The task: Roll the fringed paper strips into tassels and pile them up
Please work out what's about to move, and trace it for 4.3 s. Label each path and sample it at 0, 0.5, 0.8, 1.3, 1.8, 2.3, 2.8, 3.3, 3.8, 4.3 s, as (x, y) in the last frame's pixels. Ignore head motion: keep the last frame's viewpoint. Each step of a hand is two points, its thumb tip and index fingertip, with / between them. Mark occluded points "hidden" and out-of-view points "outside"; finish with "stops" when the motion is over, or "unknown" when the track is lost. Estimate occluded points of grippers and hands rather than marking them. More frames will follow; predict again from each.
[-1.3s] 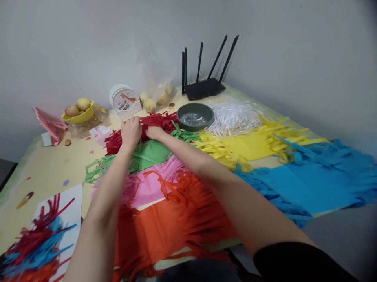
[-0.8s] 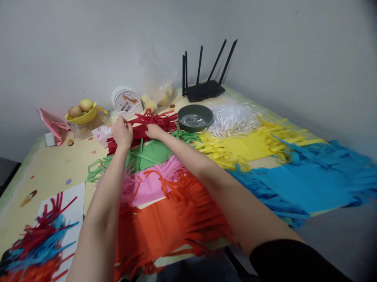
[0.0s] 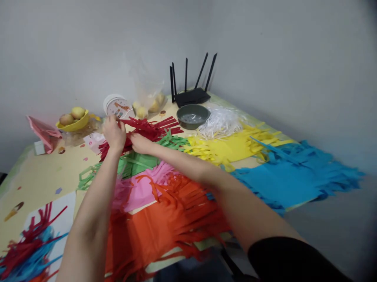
red fringed paper sheet: (134, 125) (125, 119) (75, 123) (86, 186) outside outside outside outside outside outside
left hand: (120, 123)/(121, 120) (99, 124)/(100, 122) (42, 120)/(35, 118) (75, 196)/(78, 193) outside outside outside outside outside outside
right hand: (135, 141)/(130, 135) (138, 128)/(140, 126) (157, 116)/(153, 120) (92, 212)/(81, 175) outside/(131, 265) outside outside outside outside outside

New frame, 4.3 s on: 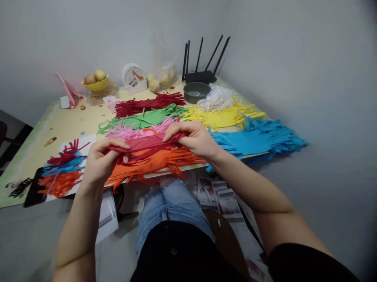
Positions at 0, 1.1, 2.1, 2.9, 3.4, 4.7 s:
red fringed paper sheet: (146, 144) (147, 144) (150, 142) (145, 138) (136, 128) (141, 107)
left hand: (125, 150)/(127, 149) (131, 149)/(131, 148) (147, 147)/(148, 147) (143, 141)/(145, 142) (136, 136)/(139, 132) (138, 103)/(136, 105)
right hand: (173, 140)/(163, 142) (166, 140)/(161, 141) (156, 143)/(151, 145) (155, 142)/(148, 144) (139, 133)/(138, 136) (181, 81)/(179, 85)

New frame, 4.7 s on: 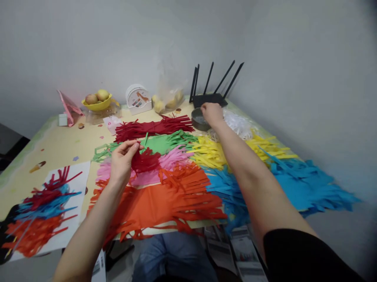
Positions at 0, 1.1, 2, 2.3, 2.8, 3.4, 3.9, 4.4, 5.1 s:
red fringed paper sheet: (144, 159) (132, 178) (130, 181) (125, 185) (112, 199) (32, 181) (57, 188) stops
pink fringed paper sheet: (147, 175) (147, 175) (147, 175) (147, 175) (147, 175) (147, 175) (139, 181) (40, 161) (50, 183)
left hand: (141, 143)/(138, 142) (134, 177)/(133, 178) (134, 184)/(128, 179) (122, 178)/(116, 179) (107, 189)/(108, 189) (65, 184)/(64, 180) (132, 176)/(136, 173) (15, 155)/(16, 145) (144, 178)/(145, 174)
right hand: (193, 110)/(190, 113) (135, 180)/(137, 179) (134, 178)/(134, 181) (119, 171)/(123, 174) (104, 181)/(108, 183) (143, 168)/(143, 168) (155, 184)/(153, 180) (156, 177)/(155, 178) (153, 174)/(153, 174)

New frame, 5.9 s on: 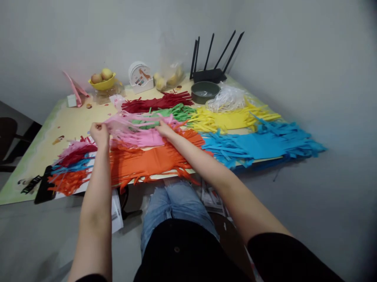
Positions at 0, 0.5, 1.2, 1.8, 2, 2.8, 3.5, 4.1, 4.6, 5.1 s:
pink fringed paper sheet: (127, 125) (51, 103) (146, 144) (150, 150) (150, 151) (154, 146) (156, 145) (157, 149) (156, 151) (153, 147)
left hand: (106, 121)/(108, 124) (51, 103)/(50, 100) (139, 146)/(136, 144) (131, 154)/(128, 154) (127, 156)/(125, 161) (143, 155)/(139, 148) (133, 154)/(135, 153) (137, 158)/(139, 148) (155, 155)/(148, 160) (130, 152)/(132, 150)

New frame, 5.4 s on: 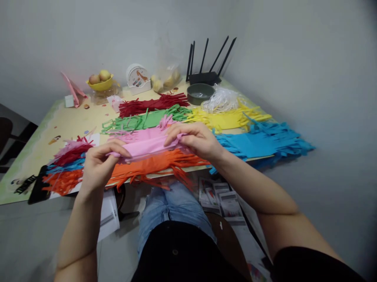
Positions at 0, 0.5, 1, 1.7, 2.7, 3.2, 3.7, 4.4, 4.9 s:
pink fringed paper sheet: (147, 146) (149, 149) (149, 148) (144, 149) (147, 149) (149, 153) (152, 158) (149, 157) (144, 145)
left hand: (123, 154)/(128, 157) (143, 156)/(142, 148) (144, 155)/(139, 162) (126, 155)/(127, 158) (135, 154)/(137, 153) (134, 159)/(136, 162) (148, 159)/(150, 162) (137, 156)/(145, 151) (134, 143)/(138, 137)
right hand: (173, 139)/(167, 149) (163, 145)/(155, 143) (160, 146)/(163, 147) (165, 146)/(158, 148) (163, 145)/(162, 146) (166, 150)/(160, 153) (167, 159)/(159, 163) (144, 156)/(144, 158) (138, 146)/(135, 143)

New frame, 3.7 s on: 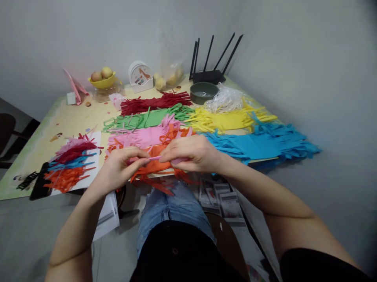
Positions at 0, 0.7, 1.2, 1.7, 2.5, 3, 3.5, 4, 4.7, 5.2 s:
pink fringed paper sheet: (154, 158) (151, 157) (146, 143) (140, 125) (149, 112) (146, 113) (131, 126) (131, 133) (129, 137) (130, 139)
left hand: (149, 159)/(151, 162) (138, 155)/(146, 150) (136, 142)/(140, 136) (115, 116)/(117, 119) (147, 102)/(146, 107) (144, 105)/(143, 107) (132, 120)/(133, 121) (133, 131)/(135, 132) (129, 131)/(129, 132) (131, 130)/(129, 131)
right hand: (169, 160)/(161, 164) (145, 156)/(145, 158) (139, 146)/(137, 143) (148, 99)/(146, 100) (195, 93)/(197, 91) (148, 99)/(148, 100) (131, 115)/(133, 116) (131, 126)/(134, 127) (126, 127)/(131, 127) (126, 125)/(131, 127)

